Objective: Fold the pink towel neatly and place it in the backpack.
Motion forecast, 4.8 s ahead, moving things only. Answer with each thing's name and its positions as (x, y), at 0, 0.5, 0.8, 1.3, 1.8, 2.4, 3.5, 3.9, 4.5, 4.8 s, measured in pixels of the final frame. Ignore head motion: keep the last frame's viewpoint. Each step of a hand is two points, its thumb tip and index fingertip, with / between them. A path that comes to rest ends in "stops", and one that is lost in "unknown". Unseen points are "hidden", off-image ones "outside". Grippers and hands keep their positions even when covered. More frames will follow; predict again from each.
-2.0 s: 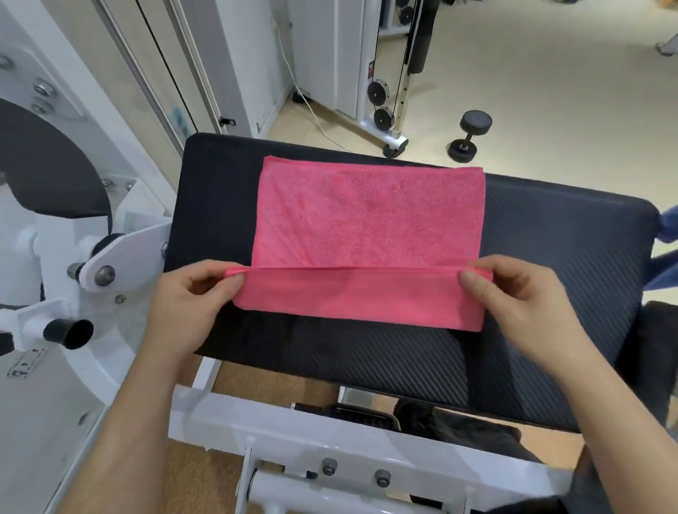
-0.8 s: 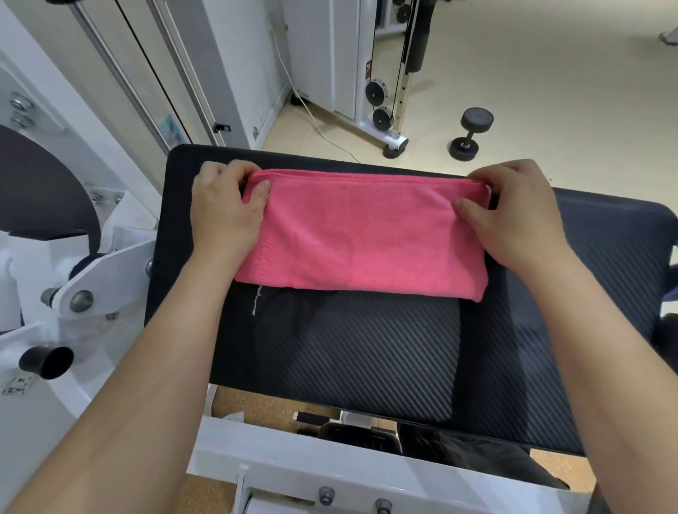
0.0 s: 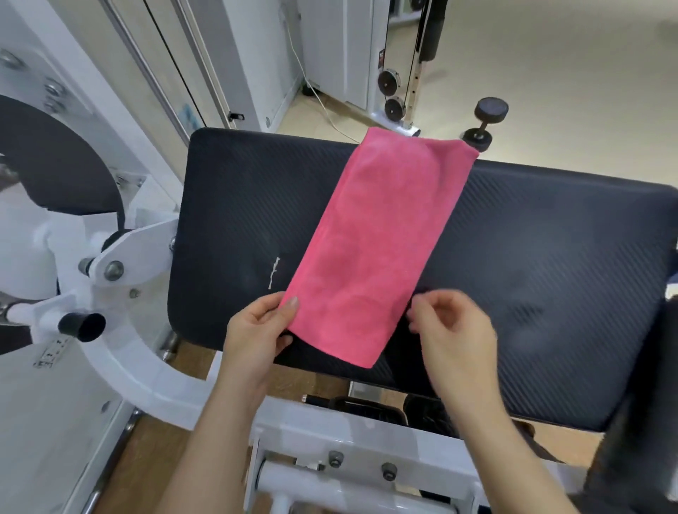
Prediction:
pink towel: (379, 246) (379, 256) (383, 265) (372, 285) (397, 267) (388, 256) (403, 270) (398, 302) (403, 285) (400, 283)
left hand: (299, 300)/(300, 294) (297, 313)/(292, 319) (315, 361)/(323, 322) (353, 392)/(373, 374) (389, 225)/(407, 211) (360, 219)/(353, 231) (352, 312)/(384, 281) (368, 350)/(390, 311) (373, 276)/(361, 268) (377, 273)/(350, 243)
right hand: (413, 296)/(411, 303) (382, 335)/(373, 331) (392, 344)/(406, 352) (399, 265)/(401, 220) (435, 192)/(397, 209) (431, 222)/(445, 235) (455, 324)/(441, 297) (438, 356)/(422, 305) (436, 290)/(437, 276) (431, 287)/(443, 251)

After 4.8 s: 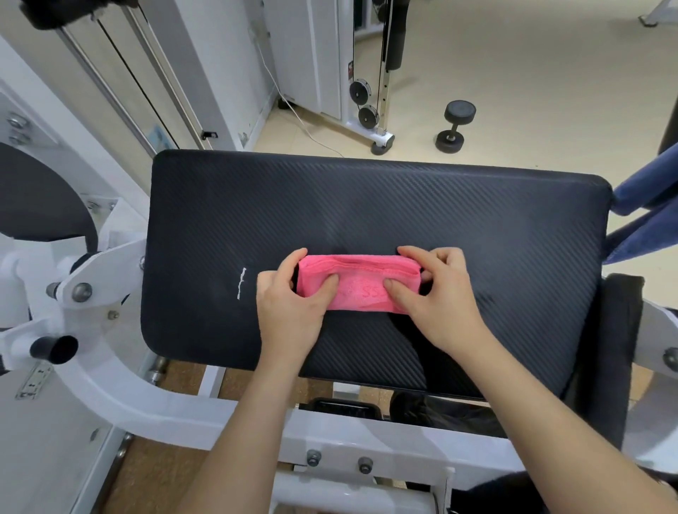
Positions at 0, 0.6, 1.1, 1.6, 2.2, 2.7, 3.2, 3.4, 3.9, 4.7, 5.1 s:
pink towel: (359, 283) (326, 424) outside outside outside outside outside outside (597, 381) outside (654, 226)
black canvas backpack: (514, 498) (514, 498) (514, 498) (514, 498) (514, 498) (525, 504) outside outside (549, 464) outside (603, 439)
left hand: (336, 275)/(310, 249) (273, 403)/(289, 393) outside outside outside outside outside outside outside unknown
right hand: (387, 284)/(397, 250) (356, 388)/(337, 410) outside outside outside outside outside outside (617, 434)/(577, 400) unknown

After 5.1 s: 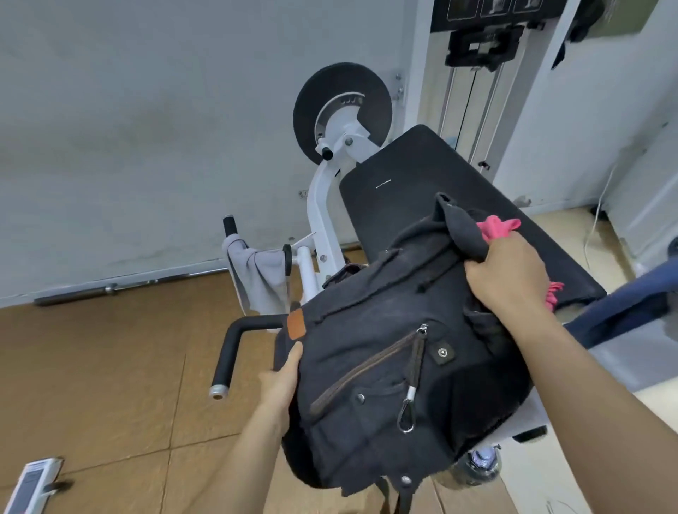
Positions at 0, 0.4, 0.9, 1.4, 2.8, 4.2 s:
pink towel: (498, 230) (499, 232) (432, 236) (459, 250) (399, 286) (435, 306)
black canvas backpack: (397, 366) (369, 320) (348, 312) (356, 337) (387, 299) (405, 328)
left hand: (305, 338)/(289, 367) (250, 229)/(245, 252) (377, 260)/(378, 231) (332, 304)/(346, 281) (377, 225)/(384, 216) (410, 303)/(403, 278)
right hand: (477, 260)/(484, 246) (468, 260)/(486, 259) (405, 249)/(428, 271) (453, 293)/(456, 258) (419, 292)/(403, 258) (434, 287)/(429, 286)

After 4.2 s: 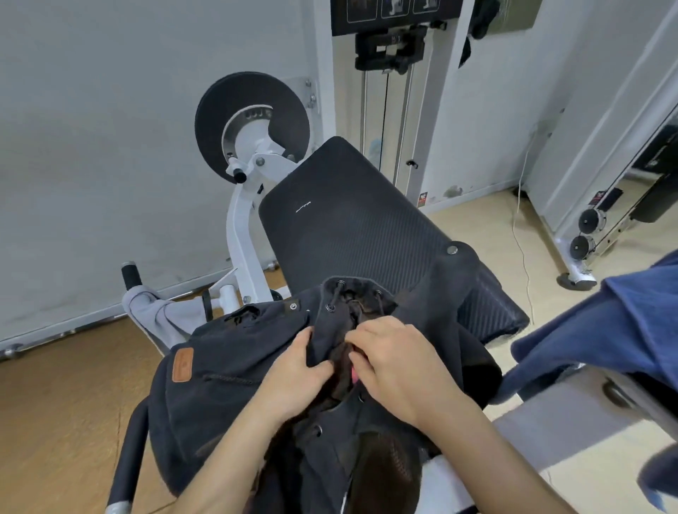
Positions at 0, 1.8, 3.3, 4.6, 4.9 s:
pink towel: (355, 374) hidden hidden (350, 356) (350, 356)
black canvas backpack: (323, 408) (330, 330) stops
blue towel: (609, 329) outside outside (359, 70) (367, 163)
left hand: (332, 363)/(324, 329) outside outside (201, 28)/(213, 64) (245, 177)/(253, 182)
right hand: (350, 352)/(348, 347) outside outside outside (441, 97)/(443, 108)

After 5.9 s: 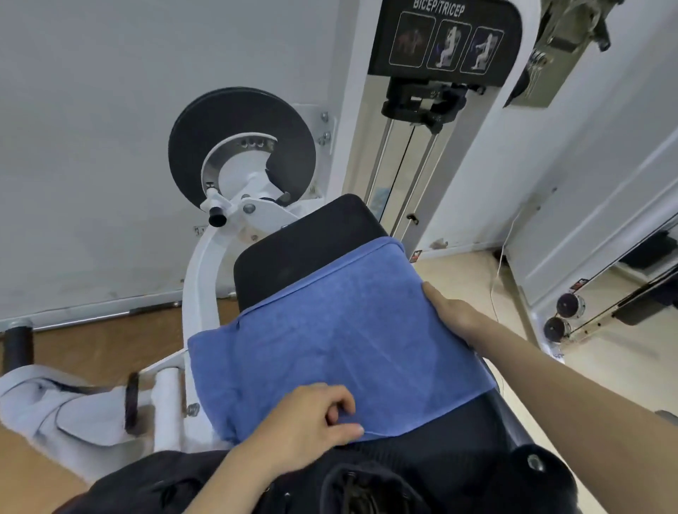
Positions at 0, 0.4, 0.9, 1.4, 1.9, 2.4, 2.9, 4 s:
blue towel: (344, 344) (347, 356) (347, 344) (351, 335) (348, 333) (351, 332) (357, 330) (342, 341)
left hand: (359, 423)/(349, 419) (291, 304)/(297, 285) (274, 315)/(278, 306) (276, 464)/(269, 475) (264, 396)/(253, 386) (264, 403)/(255, 385) (251, 405)/(269, 384) (164, 439)/(169, 389)
right hand: (422, 283)/(422, 308) (390, 260)/(383, 247) (377, 243)/(383, 221) (329, 439)/(320, 442) (313, 392)/(349, 396) (289, 372)/(314, 388) (300, 404)/(297, 405) (256, 435)/(262, 430)

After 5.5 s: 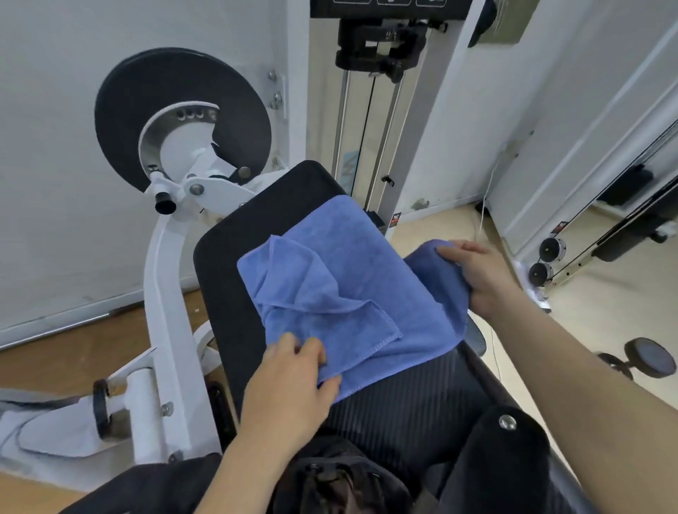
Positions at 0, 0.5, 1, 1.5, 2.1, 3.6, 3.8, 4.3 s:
blue towel: (355, 297) (316, 287) (240, 362) hidden hidden (299, 237) (321, 83) (326, 265)
left hand: (335, 366)/(325, 356) (302, 301)/(321, 302) (210, 288)/(225, 270) unknown
right hand: (435, 250)/(443, 248) (368, 291)/(357, 261) (219, 261)/(203, 267) unknown

